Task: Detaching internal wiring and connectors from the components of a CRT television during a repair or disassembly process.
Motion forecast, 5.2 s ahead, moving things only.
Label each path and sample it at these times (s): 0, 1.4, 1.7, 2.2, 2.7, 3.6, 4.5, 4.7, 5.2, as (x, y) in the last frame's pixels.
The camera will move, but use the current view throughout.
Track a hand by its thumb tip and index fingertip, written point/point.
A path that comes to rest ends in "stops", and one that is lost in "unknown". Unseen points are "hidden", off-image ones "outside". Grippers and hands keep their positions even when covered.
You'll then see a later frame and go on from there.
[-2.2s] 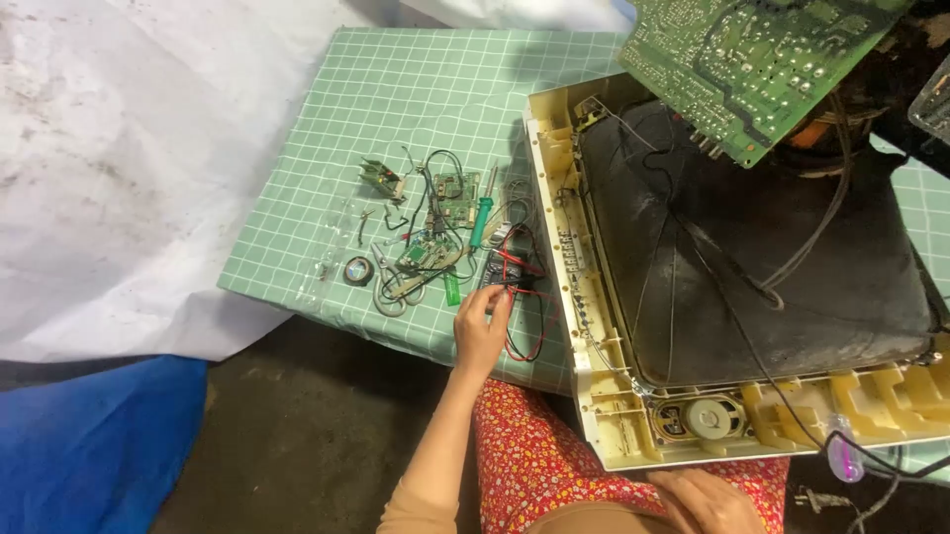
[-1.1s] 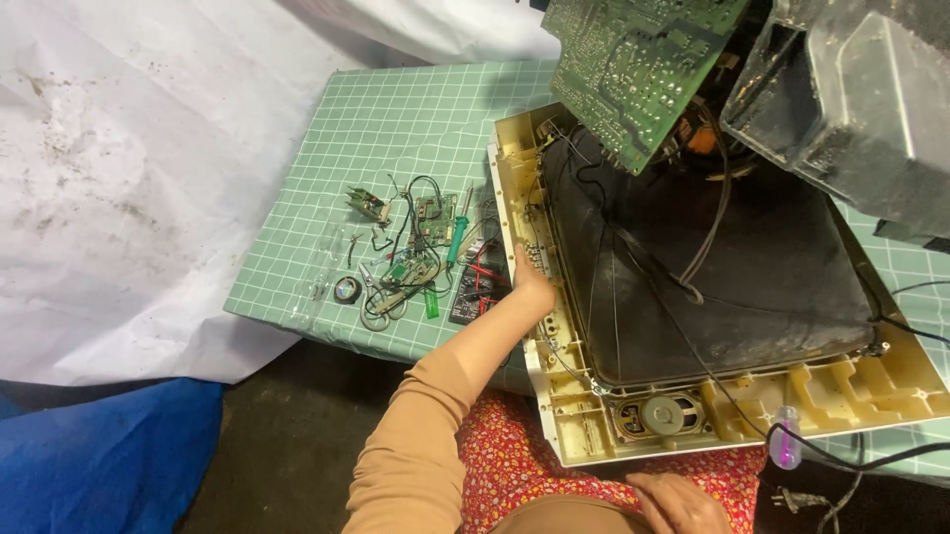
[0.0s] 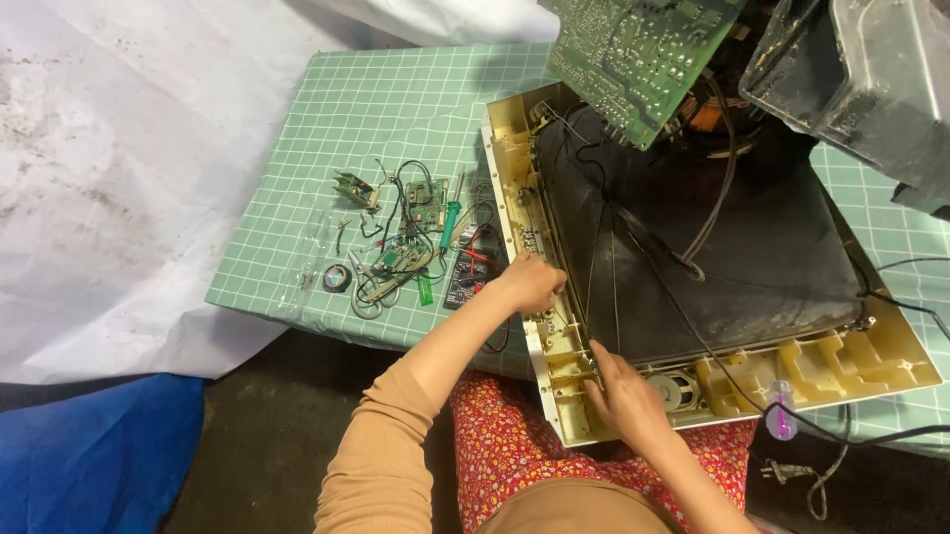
left hand: (552, 299)/(556, 296) (464, 315)/(469, 300) (444, 324)/(450, 312) (447, 325)/(449, 314) (503, 328)/(502, 301) (540, 348)/(540, 327) (592, 168)/(590, 129) (589, 172)/(580, 131) (575, 147)/(568, 123)
right hand: (589, 382)/(594, 341) (591, 405)/(596, 399) (583, 430)/(578, 417) (614, 394)/(607, 364) (885, 368)/(895, 353) (759, 306)/(777, 291) (704, 337)/(703, 325) (702, 364)/(696, 353) (680, 361)/(672, 352)

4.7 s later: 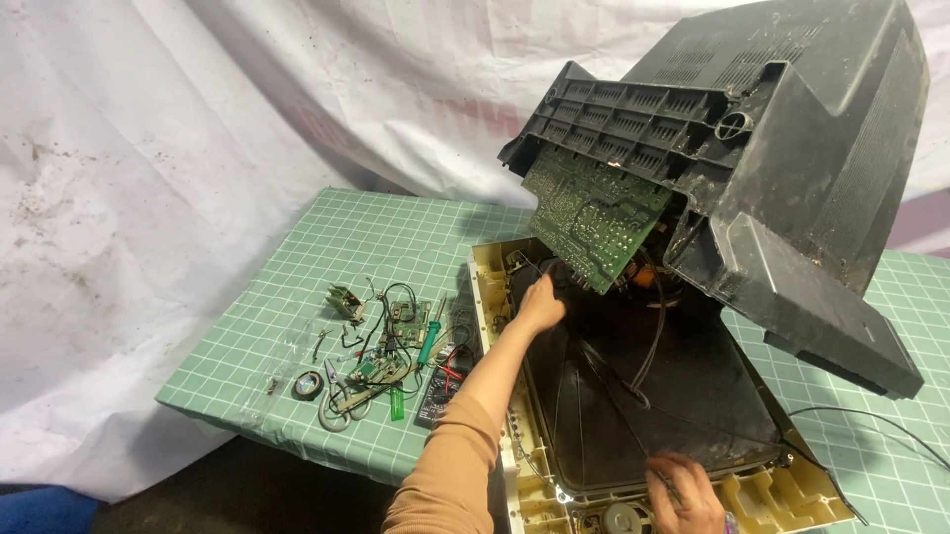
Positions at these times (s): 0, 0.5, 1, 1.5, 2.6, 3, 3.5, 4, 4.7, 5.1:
thin black wire with pale tip: hidden (548, 290) (546, 276) (567, 306) (586, 351) (566, 343) (556, 351) (567, 361) (566, 355) (558, 358)
left hand: (552, 305)/(545, 273) (541, 285)/(536, 267) (539, 272)/(537, 278) (568, 313)/(566, 317) (582, 394)/(594, 365) (558, 327)/(548, 322) (540, 320)/(544, 319) (551, 339)/(555, 334) (541, 352)/(545, 345) (534, 358)/(539, 348)
right hand: (650, 476)/(645, 466) (633, 478)/(625, 468) (631, 498)/(622, 498) (603, 505)/(592, 503) (602, 366)/(592, 369) (575, 352)/(584, 331) (599, 347)/(594, 350) (602, 373)/(599, 361) (614, 366)/(614, 355) (606, 371)/(607, 360)

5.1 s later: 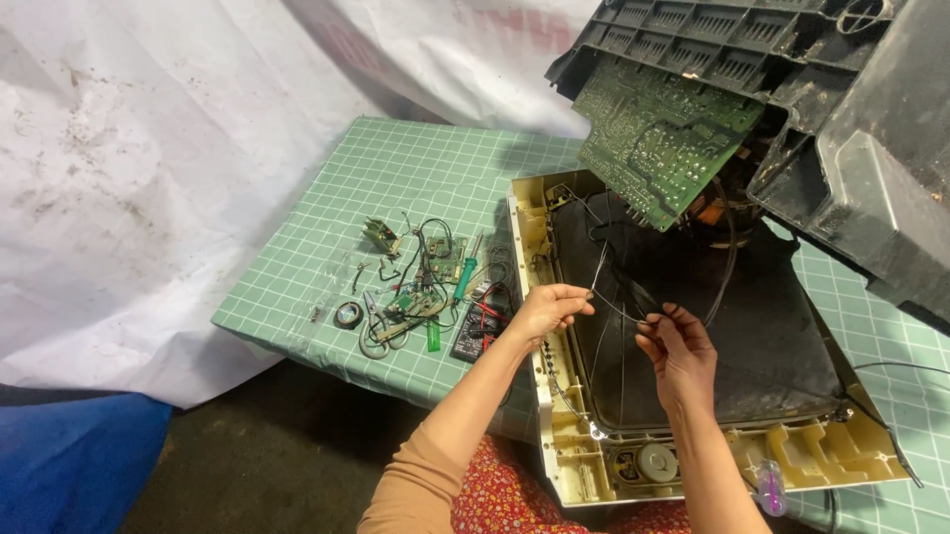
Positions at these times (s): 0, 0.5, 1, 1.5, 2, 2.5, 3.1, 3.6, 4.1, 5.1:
grey-handled scissors: (377, 328) (377, 328) (377, 328) (377, 328) (377, 328) (377, 328) (377, 328) (377, 328) (375, 328) (525, 297)
thin black wire with pale tip: (610, 306) (614, 307) (617, 305) (608, 305) (610, 303) (630, 303) (633, 301) (628, 294) (622, 287) (635, 258)
left hand: (583, 304)/(587, 294) (584, 305)/(589, 294) (581, 310)/(591, 306) (574, 322)/(581, 308) (570, 316)/(577, 306) (501, 331)/(502, 321) (432, 362)/(432, 358) (376, 352)/(369, 357) (360, 333)/(367, 346) (480, 313)/(490, 323)
right hand: (664, 321)/(666, 310) (659, 326)/(660, 320) (660, 327)/(662, 326) (656, 325)/(658, 322) (655, 326)/(656, 322) (660, 328)/(660, 330) (659, 330)/(657, 325) (651, 330)/(652, 324) (645, 327)/(642, 324) (631, 352)/(630, 333)

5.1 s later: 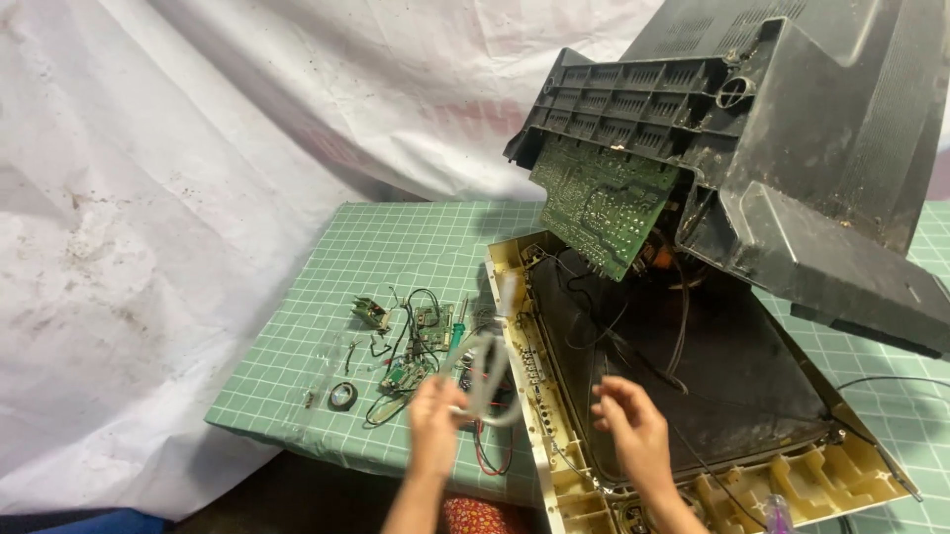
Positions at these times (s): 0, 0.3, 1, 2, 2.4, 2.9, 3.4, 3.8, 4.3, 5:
grey-handled scissors: (488, 363) (615, 388) (696, 421) (655, 419) (642, 388) (642, 375) (636, 372) (636, 370) (629, 381) (756, 388)
thin black wire with pale tip: (589, 313) (589, 313) (589, 313) (587, 315) (602, 328) (604, 334) (598, 334) (597, 334) (587, 350) (625, 319)
left hand: (453, 383)/(464, 392) (592, 437)/(587, 436) (645, 471)/(636, 460) (578, 318)/(582, 318) (590, 337)/(590, 349) (592, 350)/(590, 358) (588, 351)/(589, 355) (588, 350)/(589, 353) (572, 364)/(572, 365) (612, 340)/(606, 347)
right hand: (604, 404)/(600, 384) (613, 452)/(620, 410) (670, 456)/(703, 420) (650, 435)/(627, 390) (631, 386)/(615, 363) (627, 375)/(615, 356) (610, 370)/(614, 355) (613, 361)/(617, 359) (608, 377)/(605, 367) (728, 377)/(718, 359)

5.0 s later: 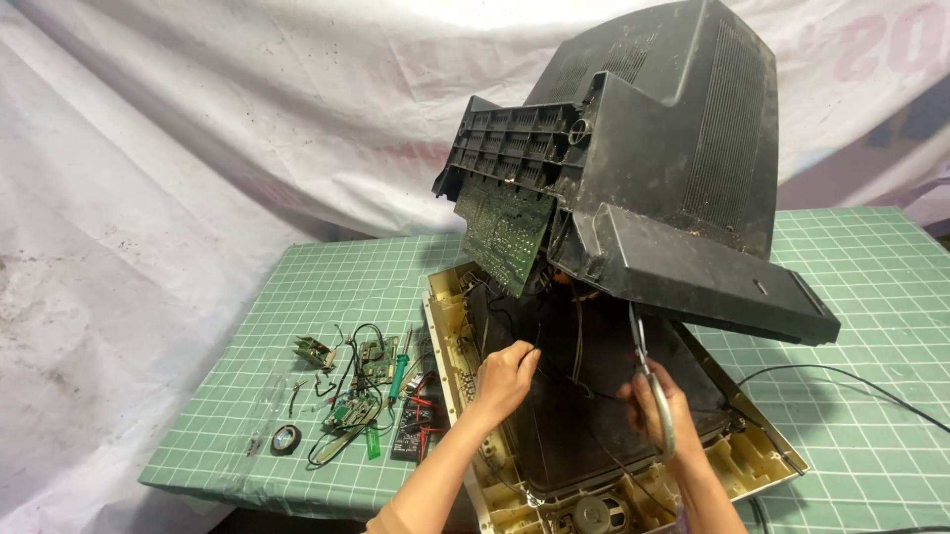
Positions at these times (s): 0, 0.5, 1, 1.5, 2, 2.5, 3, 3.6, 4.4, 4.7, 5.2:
grey-handled scissors: (652, 383) (658, 367) (652, 334) (639, 325) (635, 326) (619, 348) (617, 350) (614, 353) (614, 349) (615, 358) (612, 363)
thin black wire with pale tip: (537, 331) (548, 308) (548, 300) (554, 301) (550, 301) (525, 299) (489, 287) (502, 301) (497, 298) (500, 303) (505, 311)
left hand: (536, 353)/(533, 360) (552, 330)/(551, 323) (549, 318)/(555, 306) (552, 315)/(560, 306) (550, 313)/(554, 302) (538, 300)/(536, 312) (499, 294)/(502, 294) (524, 322)/(518, 314) (524, 305)/(517, 305) (503, 299)/(491, 292) (512, 285)/(496, 275)
right hand: (635, 377)/(630, 362) (636, 348)/(640, 341) (615, 332)/(625, 319) (593, 315)/(602, 312) (594, 311)/(599, 320) (582, 327)/(592, 313) (586, 333)/(602, 324) (587, 339)/(600, 323) (587, 332)/(602, 320) (589, 334)/(596, 323) (587, 338)/(594, 322)

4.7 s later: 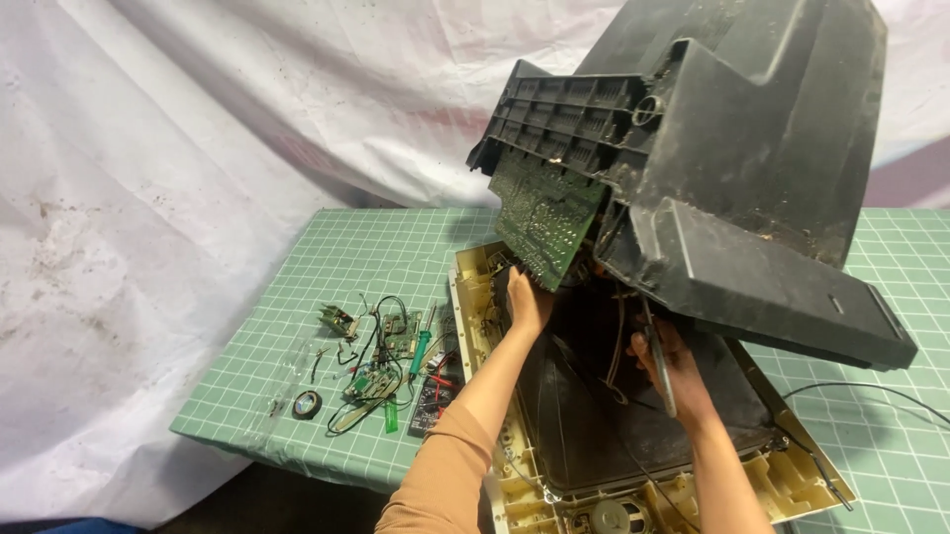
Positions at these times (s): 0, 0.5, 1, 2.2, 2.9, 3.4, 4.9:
grey-handled scissors: (658, 356) (654, 361) (657, 354) (660, 363) (643, 383) (588, 448) (335, 399)
thin black wire with pale tip: (536, 285) (541, 295) (546, 305) (530, 299) stops
left hand: (538, 281)/(526, 272) (549, 266)/(532, 255) (569, 321)/(568, 324) (587, 340)/(593, 330) (492, 401)/(498, 387) (520, 450)/(534, 416) (323, 400)/(326, 401)
right hand: (632, 330)/(640, 316) (631, 334)/(637, 315) (636, 330)/(640, 316) (640, 360)/(649, 337) (624, 388)/(645, 358) (565, 464)/(583, 408) outside/(524, 510)

